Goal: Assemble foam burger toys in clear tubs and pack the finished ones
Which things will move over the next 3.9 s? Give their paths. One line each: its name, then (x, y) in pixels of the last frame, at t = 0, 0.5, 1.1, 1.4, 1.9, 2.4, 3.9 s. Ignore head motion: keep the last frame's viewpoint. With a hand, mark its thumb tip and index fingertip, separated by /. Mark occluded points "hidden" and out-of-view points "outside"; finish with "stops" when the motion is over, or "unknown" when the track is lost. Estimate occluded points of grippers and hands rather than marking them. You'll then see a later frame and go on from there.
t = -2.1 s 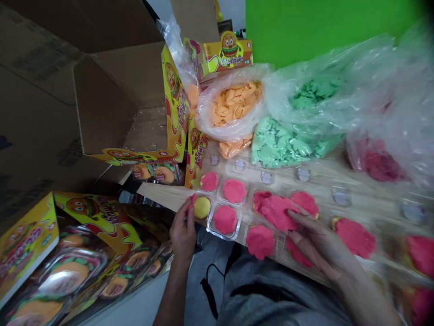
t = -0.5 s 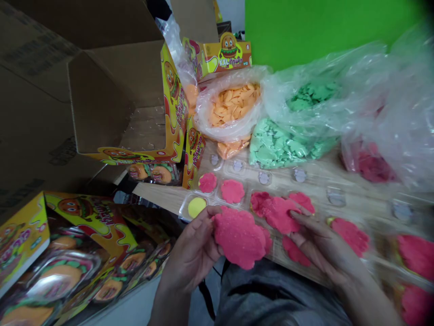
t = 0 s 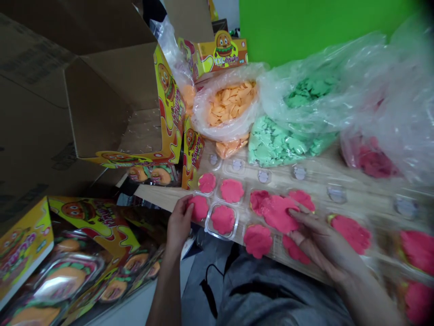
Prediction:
red foam slice: (279, 213) (307, 230) (375, 286) (368, 274) stops
left hand: (192, 204)/(192, 198) (283, 222)/(284, 216) (362, 275)/(387, 268) (359, 289)/(369, 274) outside outside (264, 219)/(267, 204)
right hand: (287, 214)/(295, 205) (335, 224)/(316, 202) (395, 309)/(373, 279) outside/(394, 312) outside outside (318, 219)/(307, 213)

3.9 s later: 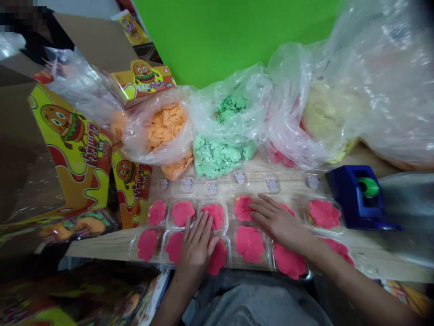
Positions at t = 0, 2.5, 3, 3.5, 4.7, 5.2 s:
bunch of green foam lettuce leaves: hidden hidden (229, 93) (242, 113) (276, 227) (281, 221)
green foam lettuce leaf: hidden hidden hidden hidden (206, 191) (213, 212)

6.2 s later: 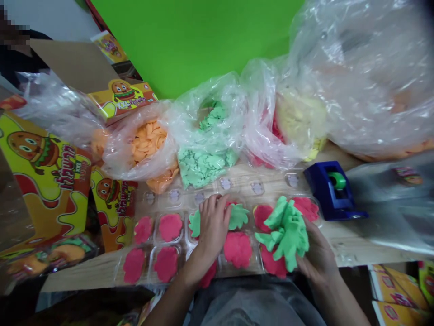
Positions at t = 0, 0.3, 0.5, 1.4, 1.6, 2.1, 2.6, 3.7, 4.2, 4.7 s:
bunch of green foam lettuce leaves: (287, 232) (261, 241) (260, 241) (235, 234) (246, 229) (215, 242) (222, 247) (245, 230) (229, 239) (283, 217)
green foam lettuce leaf: hidden (241, 215) (180, 211) (169, 228) stops
green foam lettuce leaf: hidden hidden hidden (187, 244) (154, 250) (165, 263) stops
green foam lettuce leaf: hidden hidden hidden hidden hidden (204, 250) (127, 227) (140, 229) stops
green foam lettuce leaf: hidden hidden hidden hidden hidden hidden hidden hidden (227, 257) (235, 236)
left hand: (233, 209)/(236, 201) (233, 218)/(236, 212) (171, 214)/(175, 209) (168, 248)/(173, 235) (149, 268)/(153, 250) (191, 271)/(190, 247) (130, 243)/(129, 231) (201, 289)/(206, 277) (216, 260)/(215, 250) (230, 253)/(233, 248)
right hand: (297, 217)/(288, 213) (266, 219)/(255, 212) (263, 220)/(253, 211) (236, 213)/(227, 210) (246, 211)/(239, 207) (220, 227)/(214, 222) (224, 230)/(219, 229) (248, 216)/(240, 211) (235, 232)/(226, 227) (288, 212)/(285, 204)

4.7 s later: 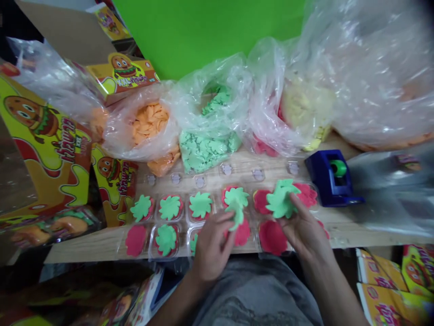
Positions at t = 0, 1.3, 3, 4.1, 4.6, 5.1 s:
bunch of green foam lettuce leaves: (283, 199) (256, 219) hidden hidden hidden hidden
green foam lettuce leaf: (235, 215) (271, 199) stops
small bunch of green foam lettuce leaves: hidden hidden hidden (198, 74) (197, 66) (282, 181)
left hand: (230, 230)/(233, 225) (259, 209)/(256, 205) unknown
right hand: (289, 194)/(285, 186) (264, 219)/(266, 205) unknown

